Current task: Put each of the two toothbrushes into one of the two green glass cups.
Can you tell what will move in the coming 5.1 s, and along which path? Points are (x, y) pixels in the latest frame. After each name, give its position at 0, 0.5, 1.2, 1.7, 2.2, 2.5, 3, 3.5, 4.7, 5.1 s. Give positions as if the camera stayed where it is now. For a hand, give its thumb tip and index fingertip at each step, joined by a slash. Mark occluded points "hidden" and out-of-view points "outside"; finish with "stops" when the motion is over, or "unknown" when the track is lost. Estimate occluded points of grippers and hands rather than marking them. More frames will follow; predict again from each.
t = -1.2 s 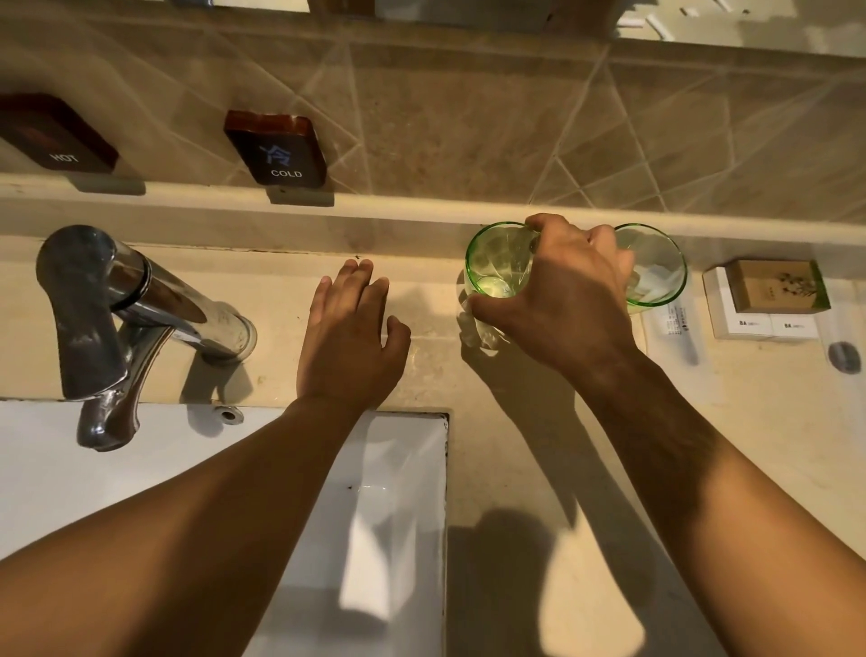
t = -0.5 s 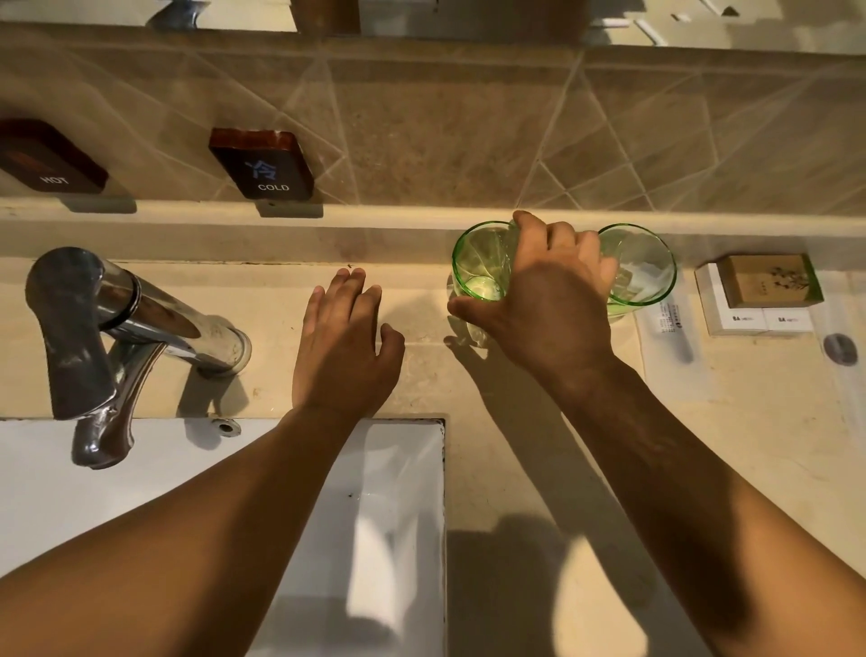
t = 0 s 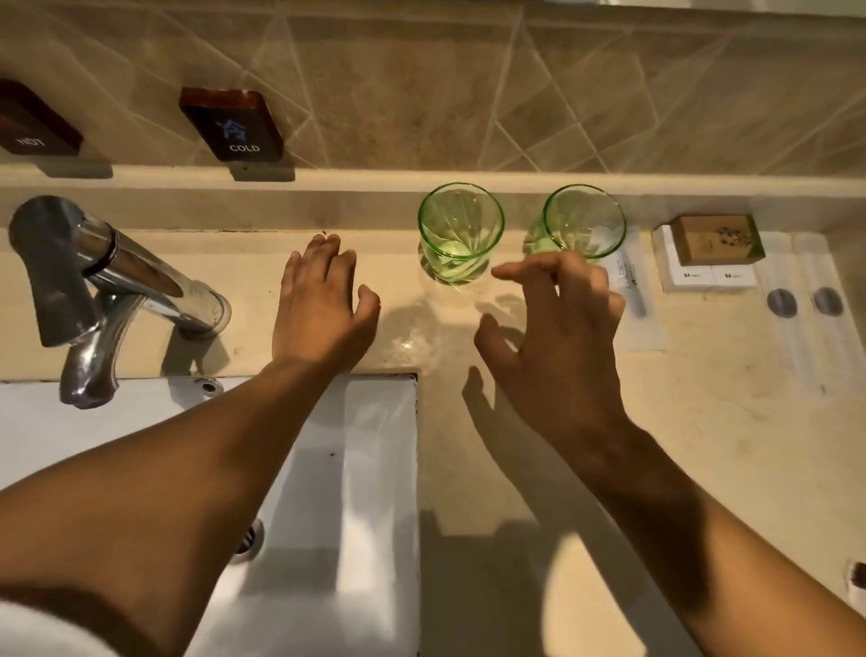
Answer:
white toothbrush with black bristles: hidden outside outside (665, 468) (702, 134) (660, 160) (630, 180) (626, 185) (624, 195) (624, 195)
left hand: (362, 285)/(346, 251) (405, 333)/(371, 324) (470, 382)/(437, 355) (464, 370)/(439, 344) (467, 372)/(439, 342) (468, 373)/(440, 343) (469, 371)/(439, 342) (466, 373)/(439, 342) (466, 377)/(444, 347) (471, 374)/(447, 346)
right hand: (489, 316)/(503, 274) (681, 602)/(676, 582) outside (633, 450)/(658, 465) (679, 145)/(675, 172) (647, 169)/(644, 189) (616, 193)/(617, 204) (617, 192)/(618, 197) (708, 467)/(704, 458) (822, 577)/(854, 554)

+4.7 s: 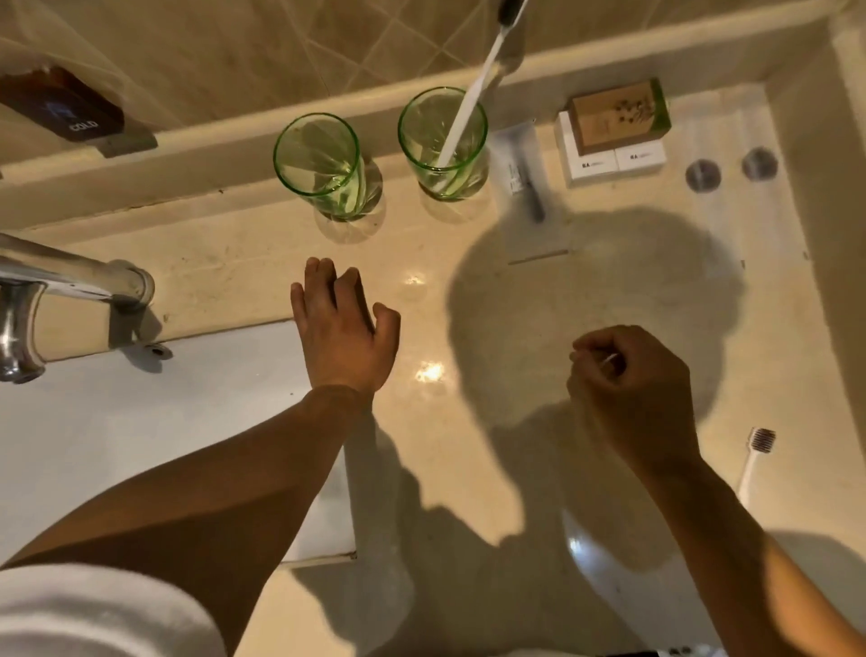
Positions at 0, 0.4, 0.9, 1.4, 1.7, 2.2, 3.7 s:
white toothbrush with black bristles: (747, 481) (747, 481) (747, 481) (662, 506) (544, 379) (400, 108) (359, 114)
right hand: (589, 360)/(582, 352) (709, 445)/(749, 421) (777, 508)/(811, 489) (660, 493)/(666, 500) (545, 372)/(547, 383) (369, 103)/(368, 126) (342, 116)/(345, 145)

